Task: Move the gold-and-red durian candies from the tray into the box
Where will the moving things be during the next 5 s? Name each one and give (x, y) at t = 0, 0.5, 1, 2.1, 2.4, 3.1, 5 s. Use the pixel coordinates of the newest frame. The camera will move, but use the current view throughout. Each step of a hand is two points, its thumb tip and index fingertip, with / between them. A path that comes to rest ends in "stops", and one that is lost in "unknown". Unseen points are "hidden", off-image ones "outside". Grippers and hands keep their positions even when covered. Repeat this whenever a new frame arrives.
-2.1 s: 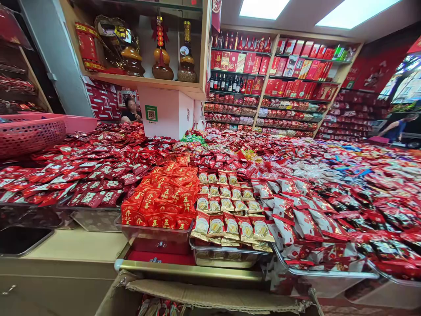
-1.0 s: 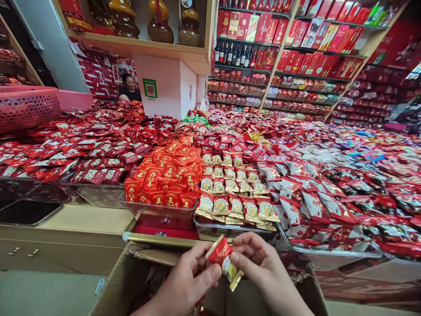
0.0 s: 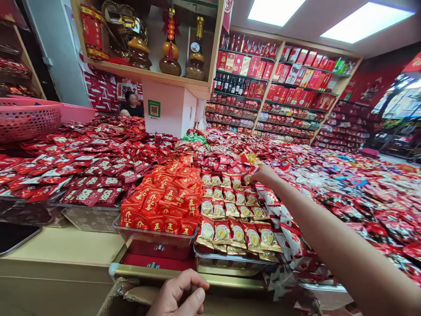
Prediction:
gold-and-red durian candy: hidden hidden outside (224, 297) (217, 292) (219, 226) (220, 232)
right hand: (250, 177)/(255, 180) (248, 180)/(251, 181) outside (240, 306)/(227, 290) (230, 297)/(231, 296) (225, 233)/(226, 234) unknown

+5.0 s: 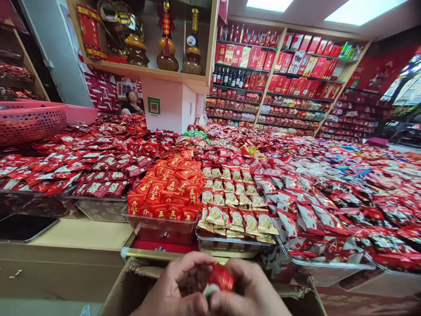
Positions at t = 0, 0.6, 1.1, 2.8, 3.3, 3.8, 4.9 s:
gold-and-red durian candy: (218, 281) (218, 266) (222, 264) (236, 215) stops
gold-and-red durian candy: hidden hidden hidden hidden hidden outside (239, 265)
left hand: (207, 293)/(214, 265) (211, 259)/(219, 258) (218, 271)/(213, 262) (228, 238)/(235, 221) outside (217, 261)/(227, 258) (229, 265)/(222, 274)

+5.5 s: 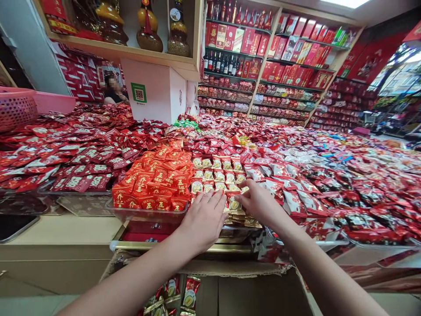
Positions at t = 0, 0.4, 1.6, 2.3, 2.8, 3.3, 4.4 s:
gold-and-red durian candy: hidden hidden hidden (226, 236) (224, 223) (259, 196) (248, 203)
left hand: (227, 214)/(228, 197) (219, 224)/(225, 208) outside/(188, 291) (232, 246)/(232, 227) (224, 226)/(221, 221) (239, 214)/(241, 192) (246, 213)/(242, 190)
right hand: (237, 196)/(238, 190) (237, 214)/(238, 218) unknown

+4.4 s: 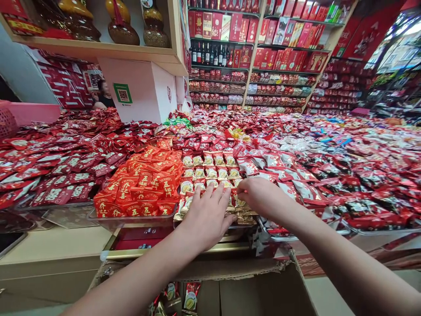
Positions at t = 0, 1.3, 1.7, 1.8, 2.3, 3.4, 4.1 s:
gold-and-red durian candy: (241, 200) (246, 208) (246, 208) (246, 208) (246, 208) (246, 208) hidden
gold-and-red durian candy: hidden (222, 269) (225, 271) (225, 271) (228, 273) (220, 259) (246, 201)
left hand: (237, 212)/(233, 188) outside/(211, 303) unknown
right hand: (243, 191)/(243, 197) (222, 285)/(225, 289) (208, 266)/(219, 272) (209, 269)/(219, 275) (227, 278)/(225, 273) (234, 278)/(238, 258) (256, 214)/(255, 221)

